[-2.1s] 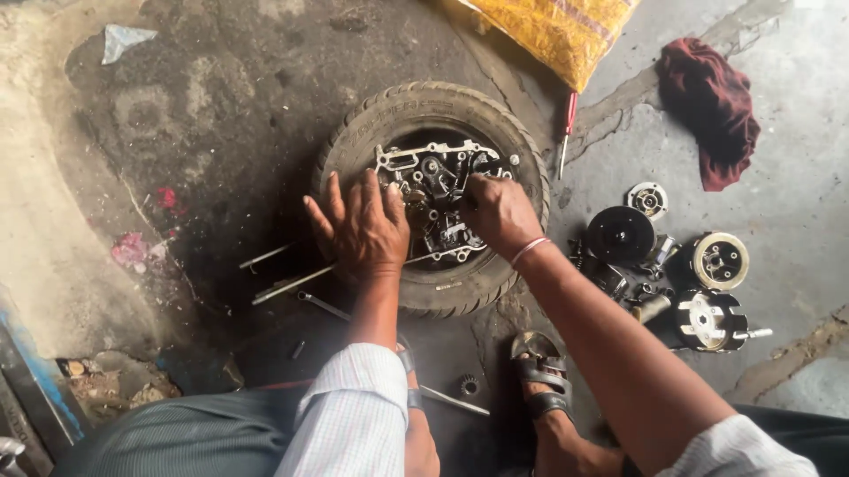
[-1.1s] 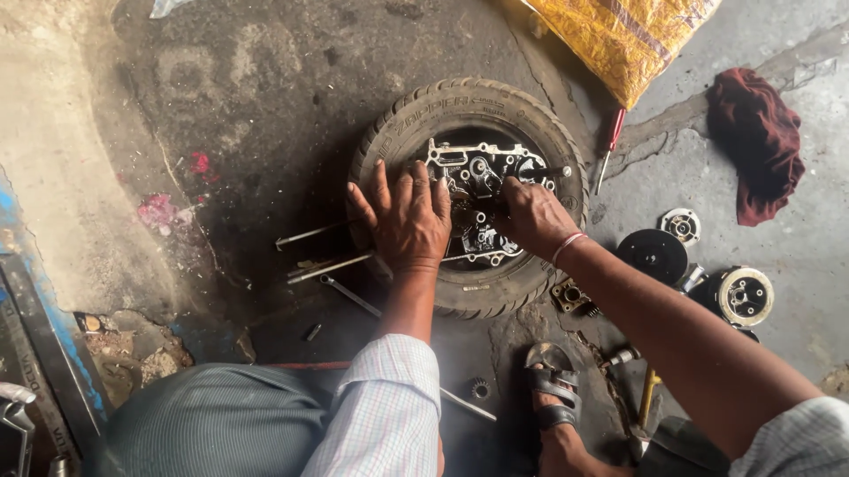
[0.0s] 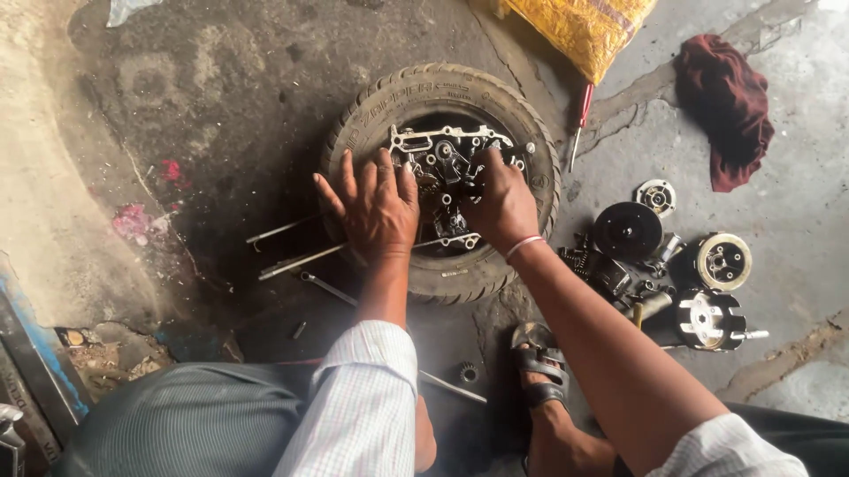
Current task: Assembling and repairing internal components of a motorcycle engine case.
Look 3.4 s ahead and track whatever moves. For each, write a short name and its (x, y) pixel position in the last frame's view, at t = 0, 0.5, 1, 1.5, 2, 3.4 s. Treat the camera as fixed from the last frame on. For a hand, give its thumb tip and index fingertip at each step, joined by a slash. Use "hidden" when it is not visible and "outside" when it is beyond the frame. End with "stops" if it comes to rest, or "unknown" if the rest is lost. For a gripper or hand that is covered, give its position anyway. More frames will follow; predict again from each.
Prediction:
dark round metal gear: hidden hidden hidden hidden (668, 278) (546, 176)
right hand: (463, 198)/(480, 161) (460, 196)/(478, 162) (467, 197)/(483, 161) (595, 202)/(623, 173) (656, 275)/(682, 267) (537, 206)/(531, 179)

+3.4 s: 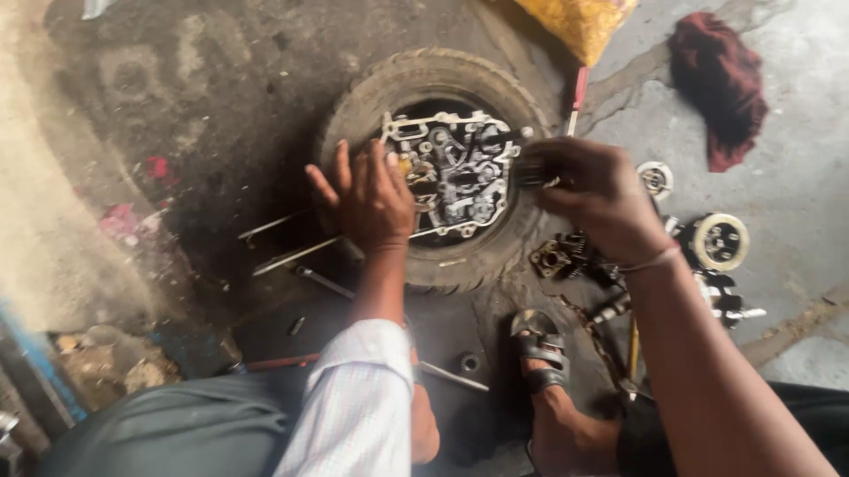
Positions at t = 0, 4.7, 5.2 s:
right hand: (529, 196)/(522, 168) (721, 383)/(742, 360) outside

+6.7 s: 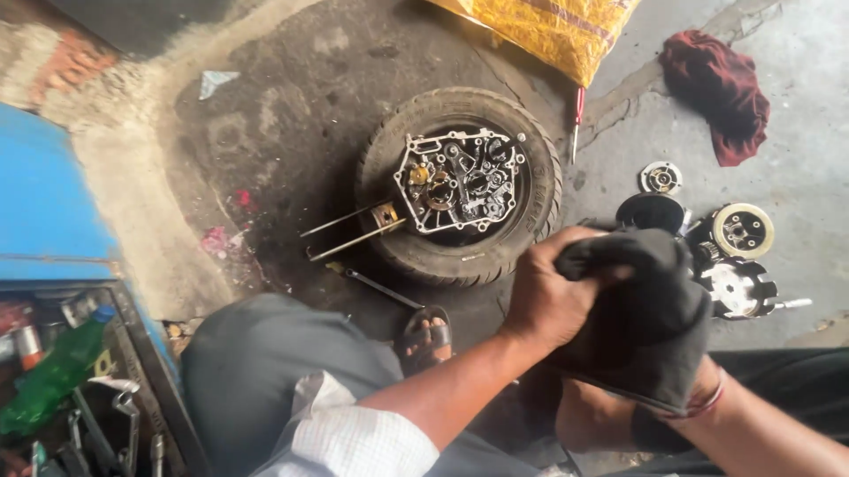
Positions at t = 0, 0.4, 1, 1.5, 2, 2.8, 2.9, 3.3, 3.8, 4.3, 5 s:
yellow T-handle socket wrench: (671, 325) (671, 325) (671, 325) (671, 325) (671, 325) (665, 335) (655, 314) (650, 315) (700, 276) (789, 296) (830, 254)
dark grey cloth: (637, 315) (635, 318) (632, 293) (595, 291) (563, 300) (511, 339) stops
left hand: (635, 278)/(621, 249) (601, 267)/(596, 255) (587, 298)/(584, 274) (551, 286)/(556, 274) (523, 298)/(523, 297) (520, 277)/(515, 242) (517, 281)/(513, 246) (517, 259)/(514, 230) (447, 169)/(436, 153) (423, 169)/(415, 145) (422, 161)/(411, 144)
right hand: (627, 301)/(603, 264) (631, 290)/(600, 286) (634, 314)/(620, 282) (578, 308)/(573, 282) (549, 311)/(569, 303) (655, 305)/(668, 306) (642, 320)/(654, 320) (636, 316)/(650, 322) (688, 283)/(701, 288) (782, 284)/(790, 296) (767, 258)/(766, 264)

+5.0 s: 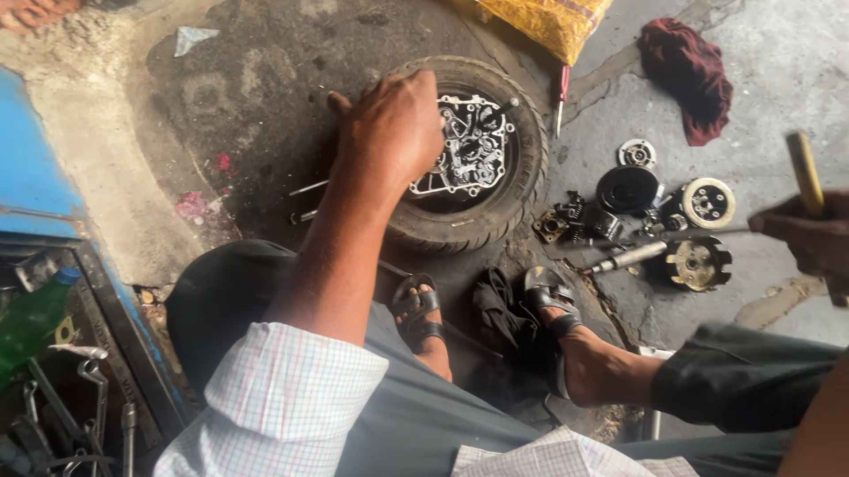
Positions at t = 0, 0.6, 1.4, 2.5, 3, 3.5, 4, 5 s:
yellow T-handle socket wrench: (793, 225) (635, 157) (627, 152) (608, 147) (610, 158) (619, 160) (614, 143) (620, 119)
left hand: (434, 116)/(421, 99) (436, 125)/(413, 104) (434, 130)/(414, 105) (436, 134)/(416, 114) (437, 132)/(417, 114) (439, 134)/(418, 116) (479, 127)/(473, 73) (614, 76)/(593, 84)
right hand: (737, 231)/(734, 238) (621, 140)/(620, 153) (629, 129)/(612, 148) (605, 159)/(585, 137) (620, 173)/(619, 117) (628, 171)/(629, 150) (617, 141)/(616, 111) (627, 144)/(627, 125)

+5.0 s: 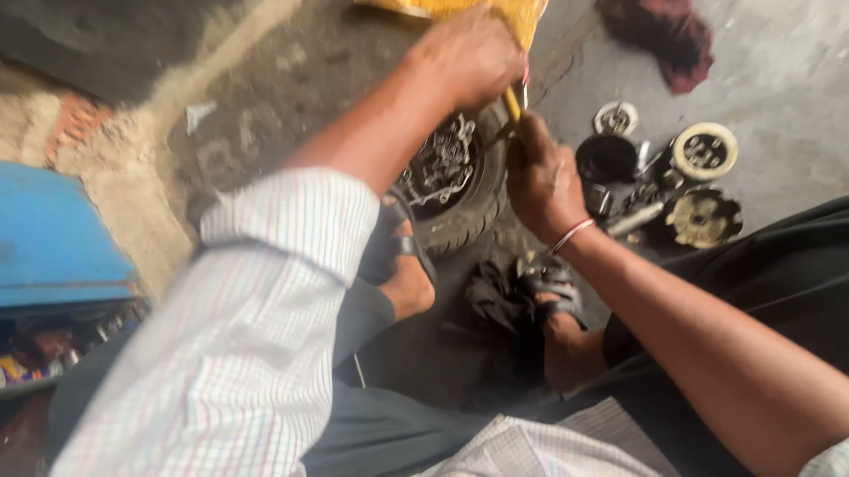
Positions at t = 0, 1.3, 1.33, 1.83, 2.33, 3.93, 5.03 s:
yellow T-handle socket wrench: (512, 117) (533, 144) (533, 144) (532, 154) (530, 160) stops
left hand: (506, 72)/(491, 84) (507, 164)/(506, 129) (508, 162)/(507, 130) (507, 166)/(506, 138) (504, 157)/(507, 141) (547, 151)/(532, 168) (542, 153)/(522, 161)
right hand: (518, 142)/(513, 123) (531, 180)/(536, 184) (530, 180)/(535, 186) (529, 188)/(535, 189) (536, 195)/(548, 196) (726, 60)/(723, 123) (645, 115)/(641, 172)

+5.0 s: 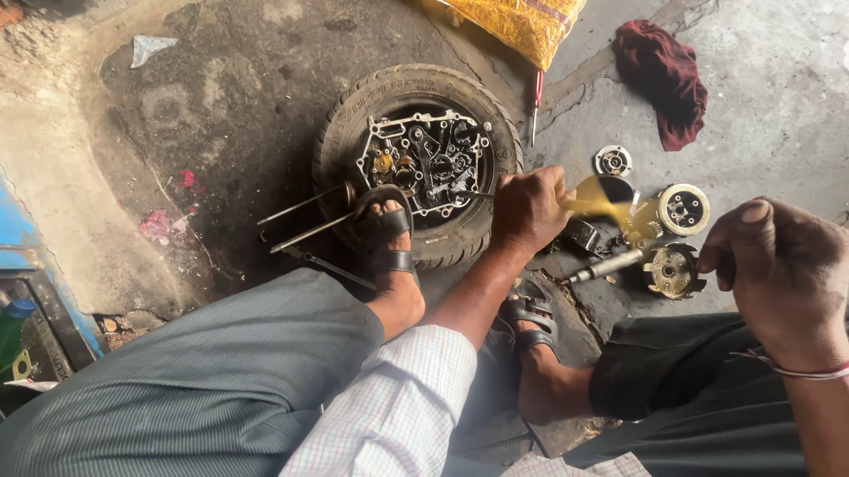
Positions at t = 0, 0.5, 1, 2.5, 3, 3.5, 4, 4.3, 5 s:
yellow T-handle socket wrench: (586, 207) (601, 203) (544, 283) (487, 306) stops
small dark metal lever with bolt: hidden hidden hidden (444, 183) (449, 184) (453, 181) (451, 182) (452, 180) (533, 166)
left hand: (578, 192)/(557, 196) (609, 194)/(590, 203) (511, 296)/(512, 289) (430, 125)/(398, 91) (444, 180)/(431, 108) (441, 183)/(429, 114) stops
right hand: (743, 201)/(710, 248) (777, 219)/(738, 263) (547, 278)/(539, 278) (444, 188)/(453, 193) (443, 192)/(452, 194) (447, 188)/(454, 184) (449, 186)/(456, 185) (445, 190)/(455, 173) (529, 168)/(540, 167)

